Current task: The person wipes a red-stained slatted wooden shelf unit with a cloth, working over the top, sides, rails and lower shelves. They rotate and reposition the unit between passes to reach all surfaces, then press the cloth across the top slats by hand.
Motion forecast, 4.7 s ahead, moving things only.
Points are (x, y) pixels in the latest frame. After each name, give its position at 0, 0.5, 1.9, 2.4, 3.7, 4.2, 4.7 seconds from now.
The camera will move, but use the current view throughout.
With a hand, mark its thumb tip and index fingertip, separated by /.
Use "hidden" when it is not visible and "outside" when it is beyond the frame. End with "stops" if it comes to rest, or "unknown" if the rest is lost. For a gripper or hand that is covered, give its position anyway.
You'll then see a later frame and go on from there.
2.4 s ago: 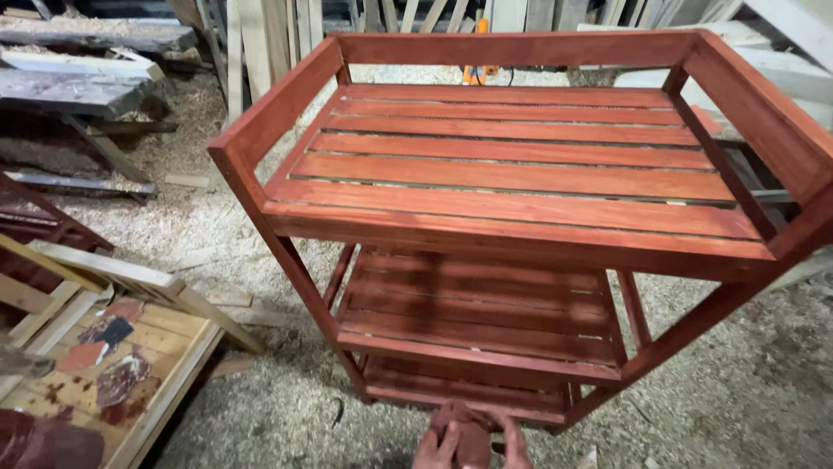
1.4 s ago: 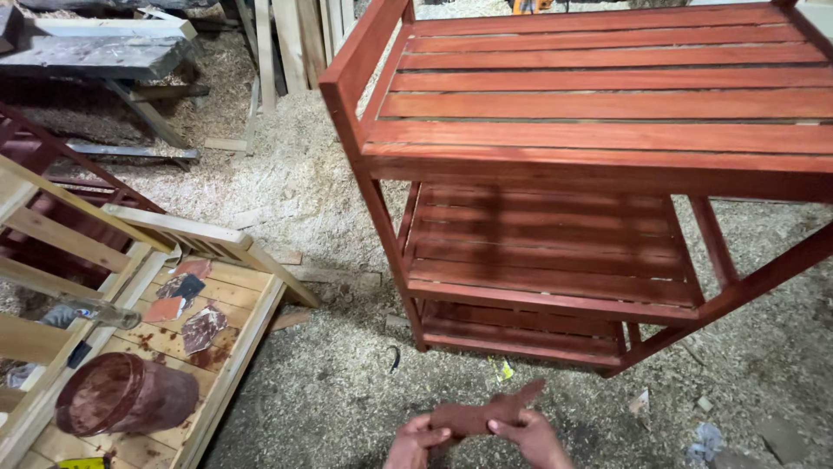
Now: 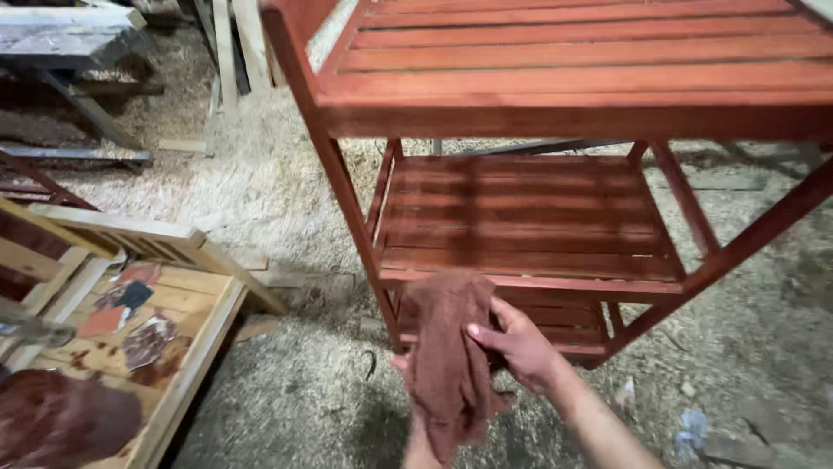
reddish-brown cloth: (450, 354) (456, 380) (395, 323) (515, 330) (444, 284) (473, 298) (422, 288)
left hand: (406, 361)/(451, 324) (444, 370)/(462, 364) (400, 328)/(390, 314) (532, 346)/(530, 329) (438, 275)/(445, 272) (467, 284)/(469, 279) (431, 289)/(427, 276)
right hand: (470, 325)/(463, 297) (469, 373)/(474, 356) (534, 353)/(529, 348) (581, 357)/(578, 352) (596, 343)/(590, 336) (575, 342)/(571, 335) (579, 342)/(583, 329)

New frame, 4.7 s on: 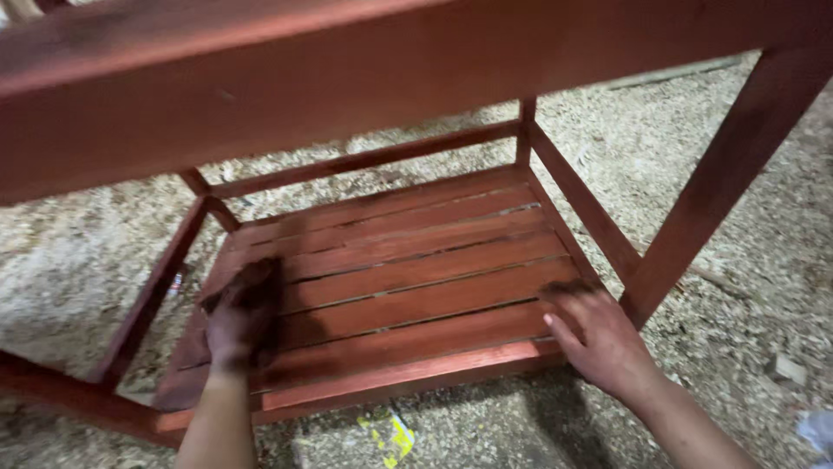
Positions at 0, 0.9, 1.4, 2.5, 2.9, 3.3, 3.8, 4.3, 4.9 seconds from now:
reddish-brown cloth: (252, 297) (439, 236) (237, 264) hidden hidden hidden (307, 254) (356, 251) (501, 261)
left hand: (272, 296)/(261, 274) (438, 239)/(437, 233) (273, 259)/(266, 251) (310, 241)/(304, 225) (331, 227)/(320, 211) (558, 206)/(556, 182) (308, 255)/(296, 235) (380, 261)/(366, 239) (502, 290)/(498, 265)
right hand: (550, 321)/(551, 297) (592, 339)/(586, 306) (586, 334)/(581, 307) (584, 355)/(586, 328) (616, 389)/(602, 351) (636, 421)/(611, 371) (612, 406)/(591, 357) (628, 408)/(606, 364) (665, 406)/(642, 365)

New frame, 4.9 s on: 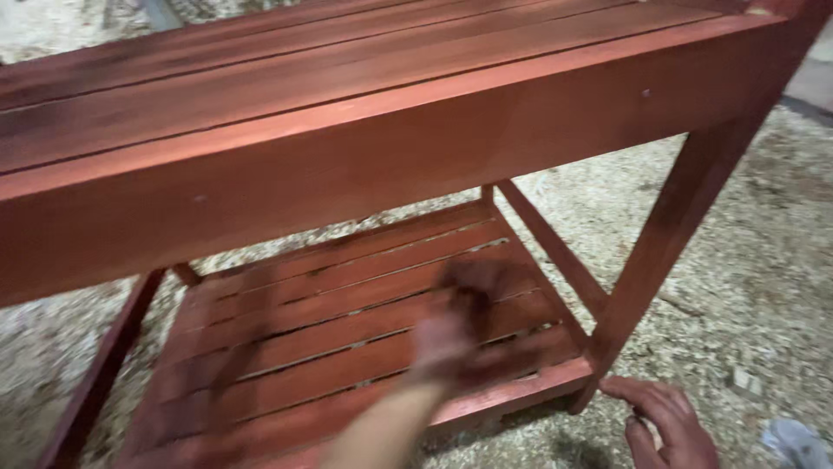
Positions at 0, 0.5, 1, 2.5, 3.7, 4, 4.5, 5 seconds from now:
reddish-brown cloth: (471, 293) (138, 421) (507, 330) outside outside (129, 366) (614, 249) (174, 356)
left hand: (475, 321)/(469, 296) (160, 404)/(146, 399) (539, 356)/(534, 348) outside outside (114, 319)/(59, 336) (588, 243)/(576, 241) (118, 326)/(125, 327)
right hand: (637, 425)/(612, 386) (611, 411)/(581, 376) (658, 396)/(629, 360) (495, 404)/(472, 371) outside/(471, 461) (597, 392)/(568, 388) (763, 262)/(710, 257) (656, 325)/(616, 312)

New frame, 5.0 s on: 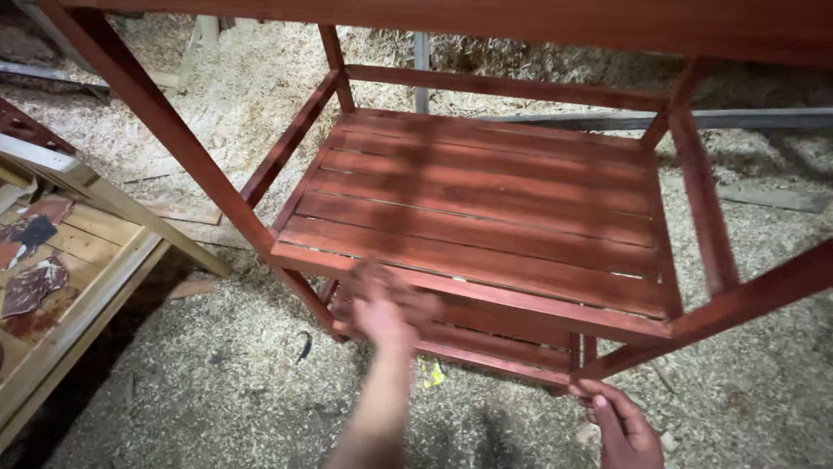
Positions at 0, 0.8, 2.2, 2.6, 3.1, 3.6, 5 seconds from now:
reddish-brown cloth: (387, 297) (585, 343) (421, 245) (325, 216) (586, 252) (539, 235) (511, 154)
left hand: (374, 279)/(368, 272) (590, 338)/(568, 323) (416, 252)/(419, 235) (335, 222)/(323, 199) (606, 253)/(595, 235) (529, 251)/(528, 246) (515, 176)/(523, 158)
right hand: (600, 400)/(589, 383) (707, 459)/(694, 436) (610, 415)/(603, 397) (564, 407)/(560, 391) (638, 408)/(631, 388) (632, 392)/(625, 372) (598, 297)/(608, 275)

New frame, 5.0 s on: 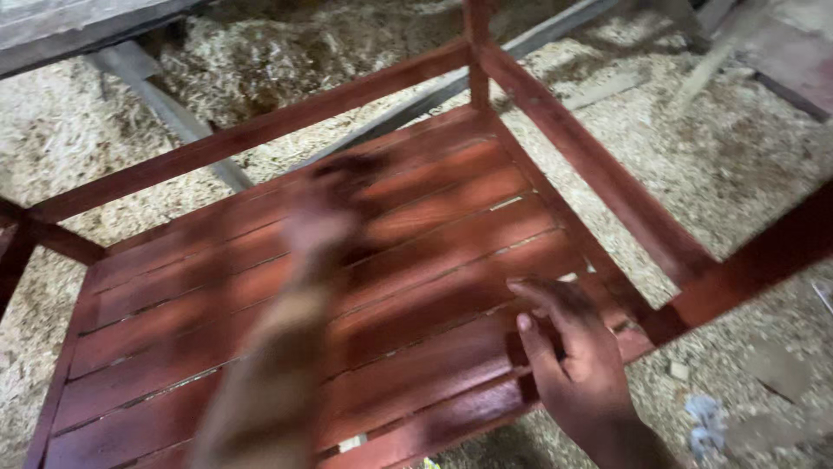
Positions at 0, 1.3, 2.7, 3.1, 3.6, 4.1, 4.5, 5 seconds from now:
reddish-brown cloth: (338, 185) (345, 179) (260, 369) outside hidden outside outside outside
left hand: (358, 207)/(356, 182) (356, 186)/(350, 184) (268, 405)/(261, 377) outside unknown
right hand: (525, 322)/(519, 285) (555, 326)/(546, 290) (532, 368)/(519, 336) (481, 314)/(459, 276) (506, 241)/(429, 175) (280, 18)/outside outside unknown

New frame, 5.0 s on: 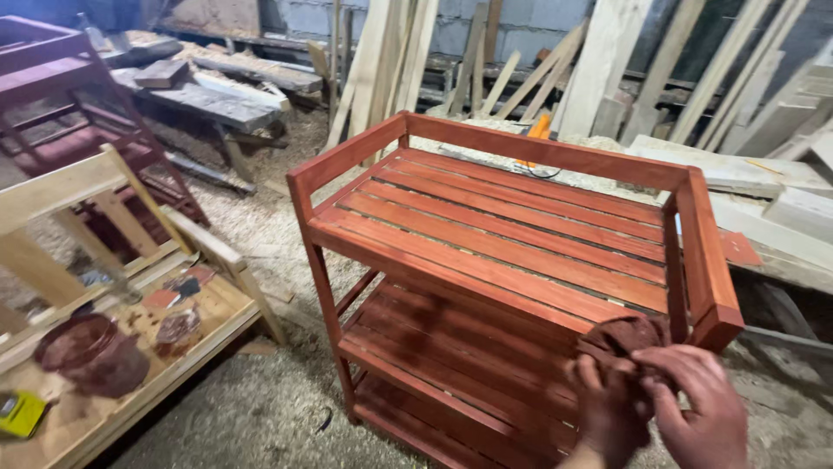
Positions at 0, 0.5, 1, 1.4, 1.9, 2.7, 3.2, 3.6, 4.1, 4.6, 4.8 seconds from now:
reddish-brown cloth: (622, 354) (364, 261) (439, 286) (635, 362) (509, 284) (495, 286) (676, 353) (673, 273) (683, 238) (748, 383) (736, 424)
left hand: (645, 385)/(623, 365) (362, 251)/(339, 248) (443, 284)/(422, 274) (652, 371)/(629, 341) (514, 289)/(510, 275) (513, 308)/(506, 288) (683, 311)/(684, 303) (696, 232)/(690, 228) (703, 198)/(698, 193) (768, 345)/(767, 331) (774, 377)/(775, 373)
right hand: (658, 380)/(643, 356) (600, 372)/(590, 349) (623, 389)/(610, 364) (702, 417)/(686, 392) (671, 384)/(658, 361) (694, 382)/(685, 357) (784, 371)/(781, 347) (764, 381)/(745, 359) (776, 397)/(759, 385) outside outside/(819, 468)

